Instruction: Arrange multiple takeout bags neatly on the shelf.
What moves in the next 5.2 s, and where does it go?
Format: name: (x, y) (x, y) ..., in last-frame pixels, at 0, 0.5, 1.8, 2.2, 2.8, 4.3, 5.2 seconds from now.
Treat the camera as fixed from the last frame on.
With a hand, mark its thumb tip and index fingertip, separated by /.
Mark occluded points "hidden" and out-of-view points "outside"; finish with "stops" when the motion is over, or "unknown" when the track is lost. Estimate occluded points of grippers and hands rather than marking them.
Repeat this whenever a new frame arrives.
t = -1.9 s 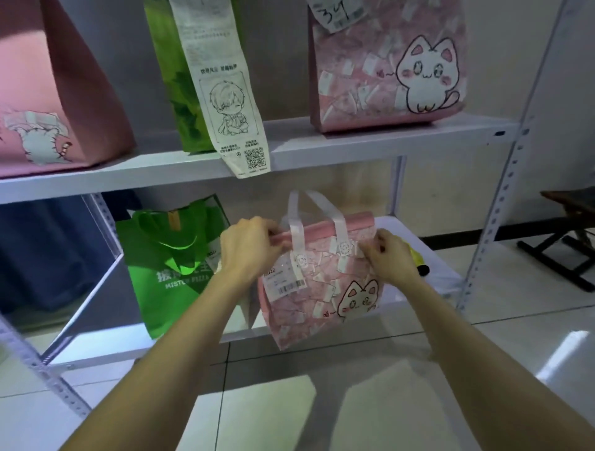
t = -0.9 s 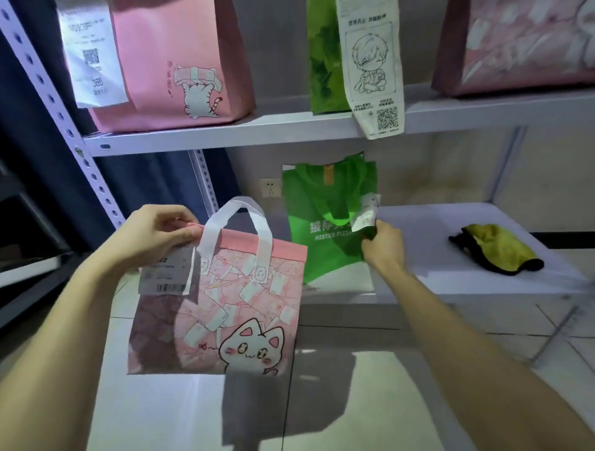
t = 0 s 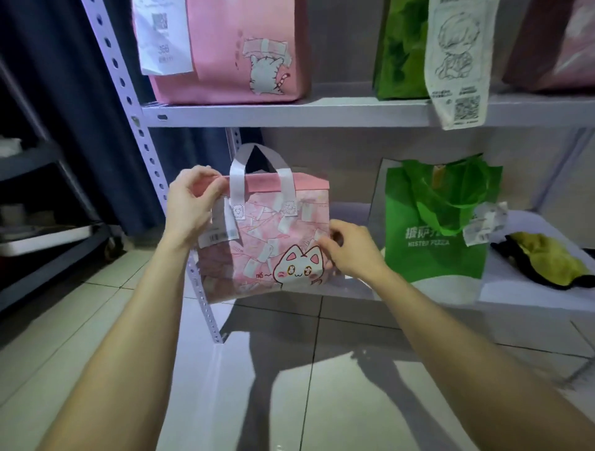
pink cat bag with small barcode label: (268, 237) (267, 228) (261, 224) stops
green Mister Pizza bag: (437, 231) (437, 231) (437, 231) (437, 231) (397, 220) (404, 229) (404, 229)
left hand: (224, 179)/(223, 179) (242, 260)/(220, 247) (273, 250)/(261, 239) (380, 301)/(359, 262) (362, 278)/(350, 261) (348, 242)/(342, 248) (195, 71)/(152, 36)
right hand: (319, 236)/(326, 242) (301, 254)/(316, 244) (315, 227)/(326, 225) (491, 253)/(516, 273) (430, 291)/(435, 274) (449, 289)/(460, 285) (262, 43)/(304, 21)

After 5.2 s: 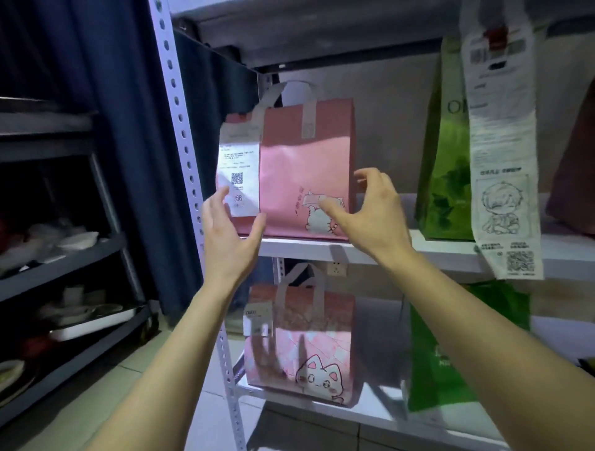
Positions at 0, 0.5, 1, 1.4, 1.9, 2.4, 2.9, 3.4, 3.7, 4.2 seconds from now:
plain pink bag with receipt 366: (288, 172) (321, 176) (321, 167) stops
tall green bag with long receipt: (470, 144) (470, 144) (470, 144) (467, 144) (459, 145) (466, 179) (450, 186) (499, 163) (485, 155) (481, 150)
pink cat bag with handwritten 39 label: (575, 167) (575, 167) (575, 167) (575, 167) (575, 167) (575, 167) (575, 167) (575, 167) (575, 167) outside
left hand: (260, 215)/(229, 189) (302, 210)/(262, 182) (372, 175)/(363, 155) (490, 208)/(445, 173) (466, 210)/(438, 173) (457, 218)/(451, 219) (433, 220)/(443, 220) (484, 170)/(420, 185) (503, 195)/(421, 167) (504, 196)/(420, 161)
right hand: (320, 199)/(354, 176) (362, 193)/(373, 196) (446, 196)/(440, 202) outside outside (501, 202)/(508, 189) (437, 183)/(465, 172) (485, 235)/(519, 195) outside outside

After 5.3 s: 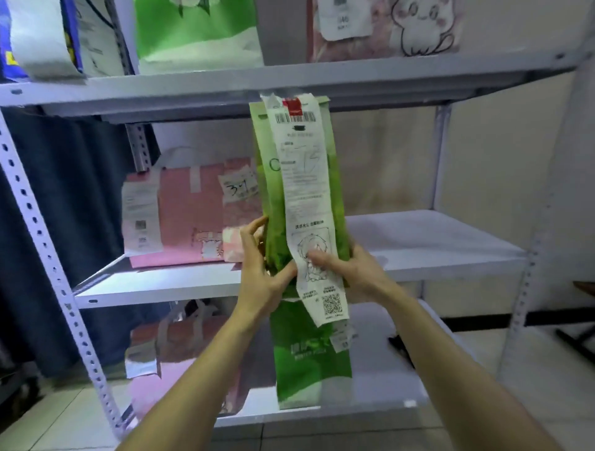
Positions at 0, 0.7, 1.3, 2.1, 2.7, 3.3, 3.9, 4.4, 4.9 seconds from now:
plain pink bag with receipt 366: (181, 216) (181, 216) (181, 216) (179, 216) (159, 226) (272, 207) (290, 232) (274, 233) (258, 225)
tall green bag with long receipt: (300, 195) (389, 193) (368, 186) stops
pink cat bag with handwritten 39 label: (242, 209) (242, 209) (242, 209) (242, 209) (242, 209) (244, 200) (245, 195) (212, 208) (169, 216)
left hand: (304, 256)/(270, 222) (366, 251)/(361, 227) (167, 255)/(169, 244) (128, 232)/(130, 234) (69, 247)/(69, 255) (199, 226)/(201, 230) (240, 221)/(239, 218) (172, 230)/(175, 226) (105, 233)/(105, 242)
right hand: (309, 256)/(317, 236) (387, 239)/(404, 225) (213, 257)/(220, 256) (219, 274)/(226, 273) (183, 260)/(228, 228) (324, 212)/(328, 229) (341, 238)/(346, 256) (319, 241)/(326, 259) (296, 231)/(302, 245)

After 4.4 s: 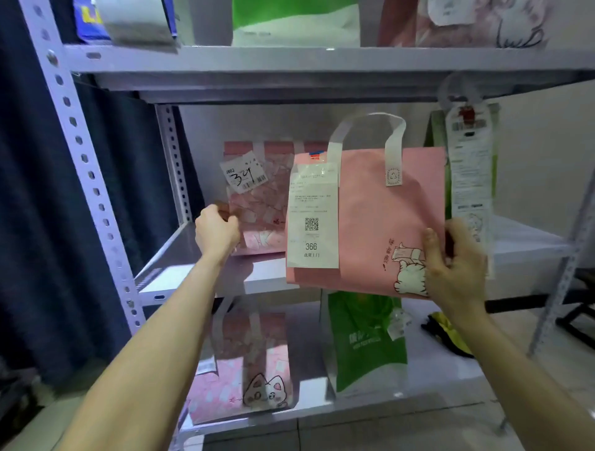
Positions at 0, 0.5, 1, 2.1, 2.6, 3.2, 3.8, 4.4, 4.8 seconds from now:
plain pink bag with receipt 366: (367, 221) (346, 213) (393, 187) outside (527, 174) (410, 211) (420, 199) stops
tall green bag with long receipt: (467, 177) (467, 177) (467, 177) (454, 184) (355, 190) (371, 187) (371, 187) (371, 187) (343, 188)
pink cat bag with handwritten 39 label: (265, 197) (222, 206) (215, 208) stops
left hand: (229, 220)/(229, 216) (164, 222)/(164, 233) (250, 221)/(249, 201) (415, 203)/(414, 205) (321, 208)/(319, 211) (410, 243)/(406, 237) (435, 250)/(426, 235) (375, 267)/(369, 255) (351, 268)/(336, 237)
right hand: (431, 228)/(436, 246) (398, 219)/(402, 233) (488, 190)/(494, 212) outside outside (498, 217)/(489, 223) (504, 224)/(495, 231) (445, 240)/(446, 237) (367, 256)/(379, 238)

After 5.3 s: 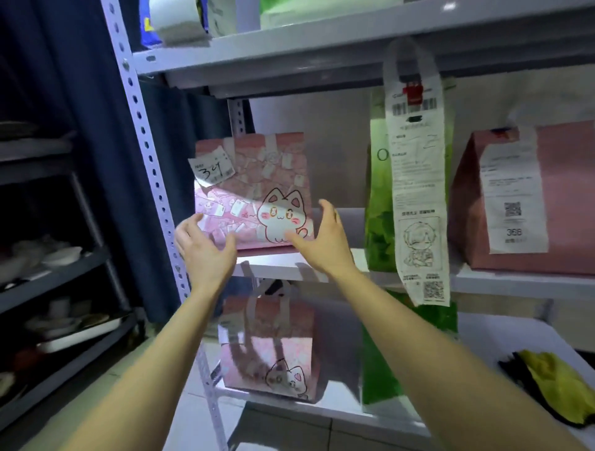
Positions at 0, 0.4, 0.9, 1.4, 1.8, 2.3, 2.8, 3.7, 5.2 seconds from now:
green Mister Pizza bag: (395, 363) (395, 363) (395, 363) (395, 363) (395, 363) (404, 345) (394, 347) (392, 356) (392, 356)
left hand: (232, 233)/(206, 217) (226, 241)/(199, 221) (220, 258)/(196, 235) (240, 302)/(227, 275) (306, 349)/(308, 337) (377, 377)/(368, 347) (355, 387)/(351, 351) (295, 410)/(296, 388) outside
right hand: (287, 232)/(322, 203) (278, 254)/(293, 244) (286, 259)/(298, 247) (289, 260)/(304, 237) (367, 367)/(366, 360) (431, 411)/(445, 390) (440, 420)/(436, 398) (335, 422)/(339, 394) outside

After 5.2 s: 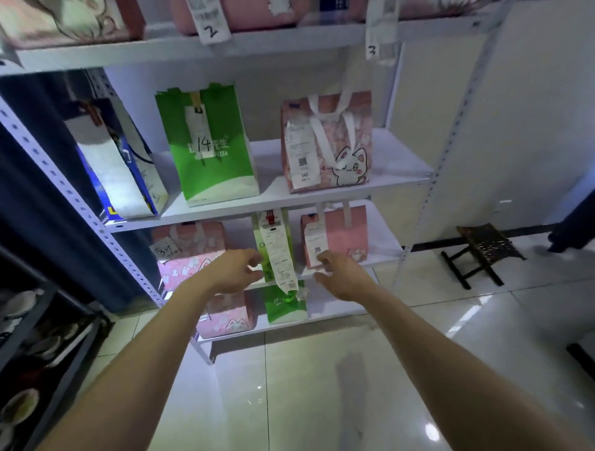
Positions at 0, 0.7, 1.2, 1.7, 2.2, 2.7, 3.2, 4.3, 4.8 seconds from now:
pink cat bag with handwritten 39 label: (189, 253) (189, 253) (194, 261) (199, 277) (290, 315) (400, 217) (419, 179) (334, 146) (362, 122)
pink cat bag with receipt 046: (327, 141) (327, 141) (327, 141) (327, 141) (327, 141) (317, 151) (310, 156) (248, 211) (254, 214)
left hand: (261, 273)/(262, 261) (260, 263)/(254, 257) (184, 281)/(180, 271) (150, 270)/(150, 263) (234, 235)/(235, 229) (304, 142)/(281, 137) (320, 125)/(313, 136) (262, 160)/(255, 174) (261, 169)/(251, 178)
right hand: (316, 273)/(320, 258) (305, 252)/(306, 248) (223, 258)/(223, 241) (209, 254)/(211, 256) (320, 278)/(317, 272) (456, 187)/(456, 181) (472, 128)/(470, 119) (373, 108)/(363, 102) (384, 120)/(386, 113)

